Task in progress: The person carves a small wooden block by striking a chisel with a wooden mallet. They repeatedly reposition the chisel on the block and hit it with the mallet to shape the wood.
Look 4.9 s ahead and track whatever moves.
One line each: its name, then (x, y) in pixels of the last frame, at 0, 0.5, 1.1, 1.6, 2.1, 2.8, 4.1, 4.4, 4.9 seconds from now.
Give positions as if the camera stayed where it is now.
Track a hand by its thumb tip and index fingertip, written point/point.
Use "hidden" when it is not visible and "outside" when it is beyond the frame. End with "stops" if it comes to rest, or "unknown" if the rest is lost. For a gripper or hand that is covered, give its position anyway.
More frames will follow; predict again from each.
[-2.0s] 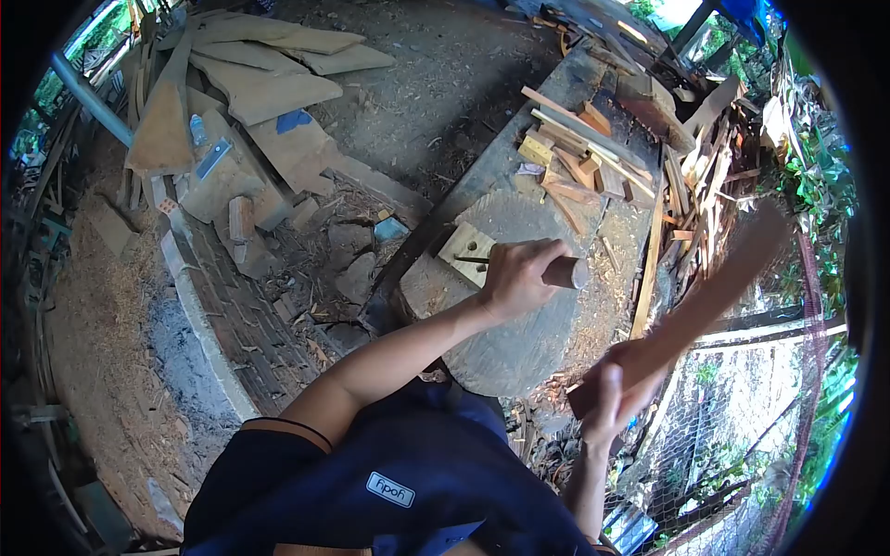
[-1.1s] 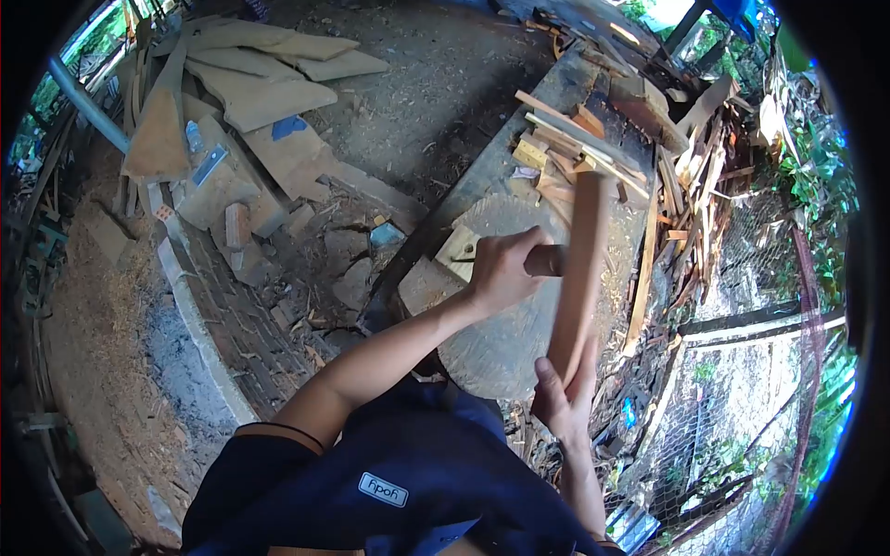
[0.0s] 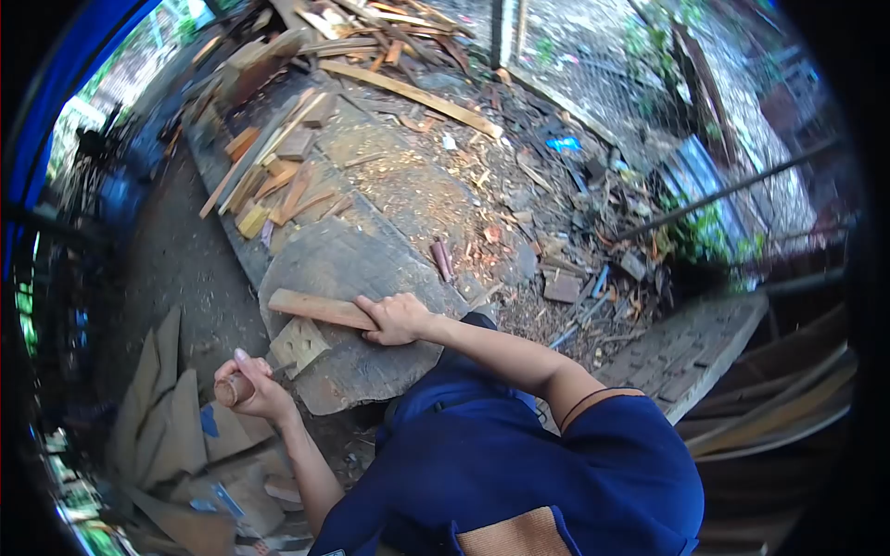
chisel with a round wooden handle: (249, 382) (260, 352) (228, 383) (211, 382) (222, 349) (219, 344) (255, 316) stops
long reddish wooden mallet bar: (334, 311) (336, 309) (330, 308) (327, 308) (327, 308) (327, 309) (234, 288) (232, 294) (204, 208)
left hand: (238, 352)/(241, 364) (257, 315)/(257, 331) (203, 359)/(215, 371) (195, 375)/(182, 374) (222, 331)/(203, 332) (218, 321)/(192, 331) (263, 297)/(238, 296) (262, 296)/(240, 295) (263, 302)/(242, 302)
right hand: (369, 335)/(366, 304) (370, 335)/(363, 302) (369, 333)/(364, 293) (366, 334)/(356, 295) (364, 334)/(356, 296) (365, 333)/(355, 297) (266, 319)/(265, 287) (273, 317)/(268, 270) (246, 314)/(249, 254)

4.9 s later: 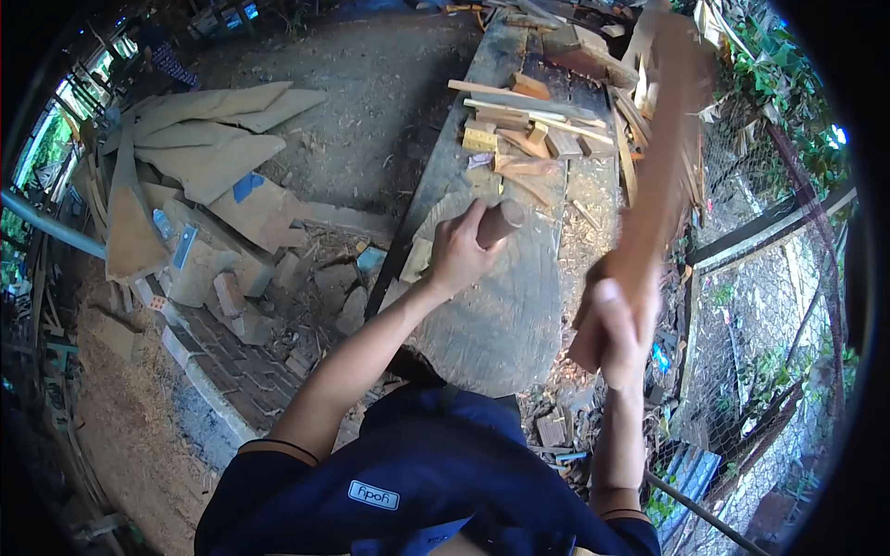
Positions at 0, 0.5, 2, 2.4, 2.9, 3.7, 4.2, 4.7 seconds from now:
chisel with a round wooden handle: (481, 232) (362, 213) (400, 198) (418, 199) (430, 211) (375, 203) (350, 218) (398, 198)
long reddish wooden mallet bar: (656, 202) (521, 280) (507, 297) (508, 277) (548, 148) (501, 256) (499, 296) (497, 298)
left hand: (502, 235)/(492, 213) (369, 183)/(358, 186) (425, 162)/(401, 158) (448, 175)/(410, 169) (459, 195)/(426, 177) (389, 164)/(354, 158) (343, 170)/(323, 176) (424, 173)/(400, 166)
right hand: (596, 290)/(605, 241) (513, 312)/(525, 294) (501, 326)/(522, 306) (502, 306)/(519, 287) (537, 231)/(558, 153) (502, 293)/(505, 263) (496, 319)/(497, 309) (494, 322)/(498, 306)

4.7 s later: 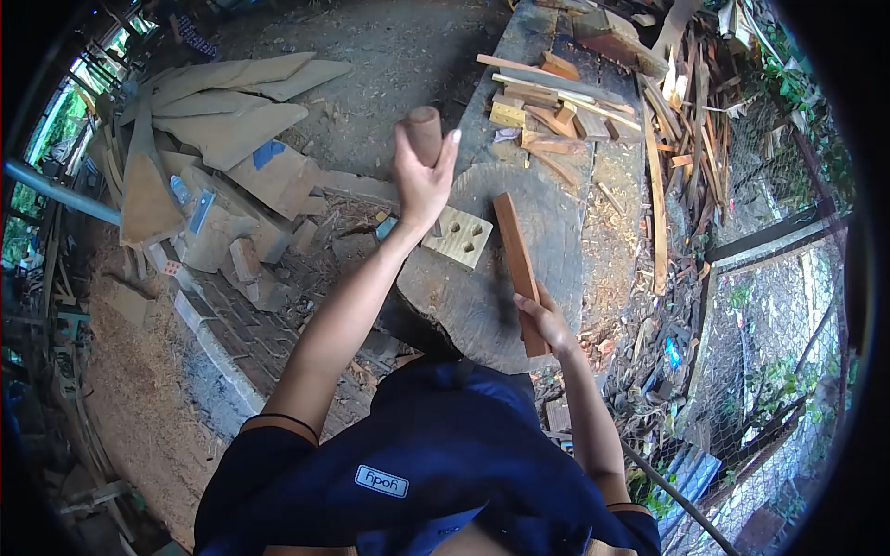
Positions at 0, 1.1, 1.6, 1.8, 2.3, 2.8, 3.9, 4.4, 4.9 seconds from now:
chisel with a round wooden handle: (427, 160) (443, 164) (456, 184) (464, 187) (405, 176) (377, 187) (401, 198) (425, 200) (424, 195)
long reddish wooden mallet bar: (520, 271) (527, 264) (487, 169) (586, 131) (541, 195) (513, 265) (522, 266) stops
left hand: (455, 136)/(430, 128) (478, 147)/(445, 132) (489, 169)/(464, 152) (495, 175)/(470, 155) (424, 143)/(394, 130) (347, 162)/(343, 158) (420, 162)/(417, 174) (449, 172)/(439, 180) (450, 168)/(440, 178)
right hand: (516, 295)/(520, 280) (522, 289)/(531, 274) (527, 252)/(544, 172) (550, 213)/(576, 156) (534, 253)/(552, 205) (508, 291)/(522, 271) (514, 290)/(522, 274) stops

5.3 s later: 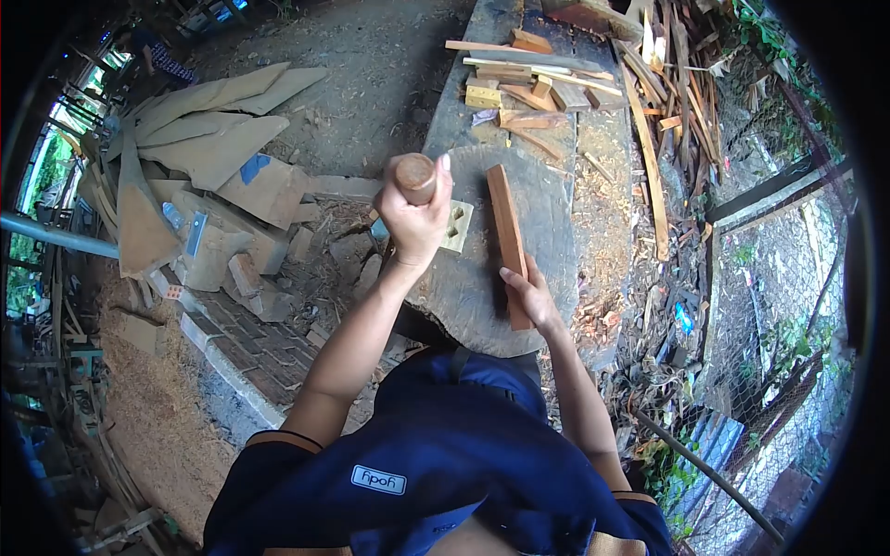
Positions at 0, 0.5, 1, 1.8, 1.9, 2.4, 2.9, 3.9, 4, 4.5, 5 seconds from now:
chisel with a round wooden handle: (417, 190) (417, 188) (405, 188) (462, 203) (460, 207) (464, 276) (322, 203) (341, 203) stops
long reddish wooden mallet bar: (510, 246) (585, 131) (399, 131) (511, 131) (705, 143) (482, 219) (455, 227) stops
left hand: (447, 162)/(429, 170) (444, 160)/(427, 165) (426, 154)/(405, 157) (488, 194)/(469, 171) (489, 194)/(471, 174) (498, 260)/(475, 268) (272, 164)/(287, 174) (299, 167)/(324, 174) (295, 170)/(322, 177) (292, 175)/(318, 180) (292, 178)/(318, 183)
right hand: (505, 269)/(514, 250) (547, 193)/(583, 127) (480, 230)/(480, 131) (527, 248)/(556, 160) (569, 251)/(590, 175) (496, 260)/(504, 208) (480, 276)/(489, 226) unknown

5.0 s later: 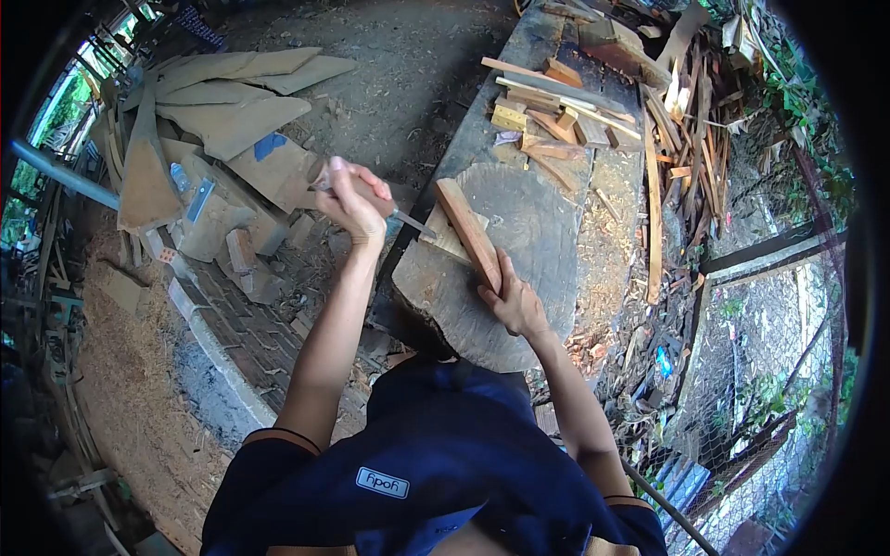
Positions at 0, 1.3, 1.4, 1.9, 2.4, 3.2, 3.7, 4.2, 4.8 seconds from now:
chisel with a round wooden handle: (370, 199) (415, 218) (413, 202) (355, 205) (416, 169) (419, 161) (424, 157) (431, 157) (474, 158)
long reddish wooden mallet bar: (471, 236) (411, 187) (442, 154) (472, 230) (471, 227) (471, 227) (472, 227) (473, 228) (543, 167)
left hand: (329, 159)/(352, 170) (454, 192)/(429, 183) (442, 185)/(420, 180) (326, 168)/(327, 178) (431, 142)/(410, 135) (439, 122)/(418, 127) (449, 127)/(429, 130) (458, 129)/(436, 131) (509, 150)/(480, 135)
right hand: (484, 288)/(503, 247) (485, 269)/(476, 175) (501, 254)/(500, 170) (483, 278)/(503, 239) (484, 278)/(504, 239) unknown

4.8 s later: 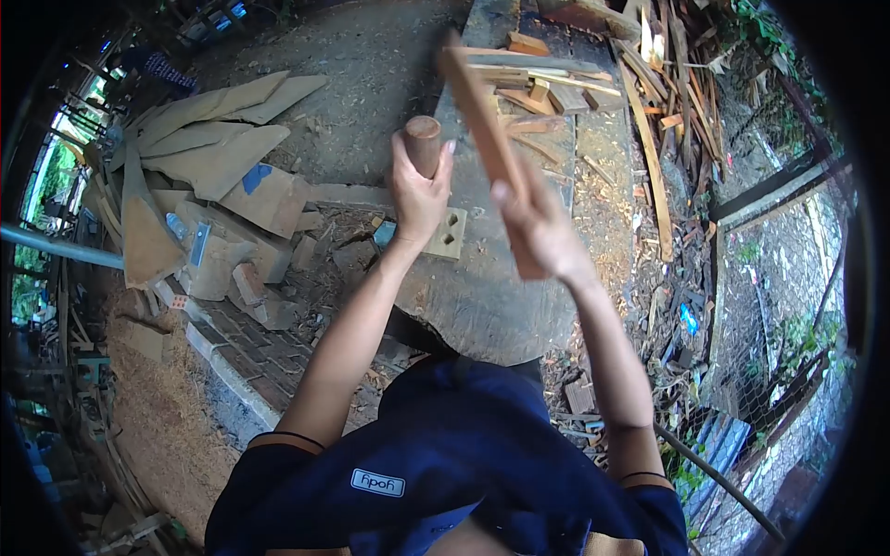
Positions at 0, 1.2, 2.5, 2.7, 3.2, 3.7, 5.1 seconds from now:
chisel with a round wooden handle: (423, 161) (434, 179) (359, 167) (367, 158) (387, 166) (408, 180) (362, 211)
long reddish wooden mallet bar: (495, 153) (522, 139) (442, 222) (442, 222) (453, 54) (402, 137) (456, 241)
left hand: (456, 144)/(425, 136) (463, 159)/(437, 147) (361, 122)/(347, 133) (383, 118)/(363, 126) (412, 137)/(382, 134) (431, 155)/(398, 145) (363, 170)/(364, 181)
right hand: (495, 190)/(509, 152) (517, 178)/(538, 135) (467, 270)/(479, 225) (466, 272)/(479, 227) (417, 111)/(456, 0) (453, 203)/(456, 129) (461, 272)/(472, 239)

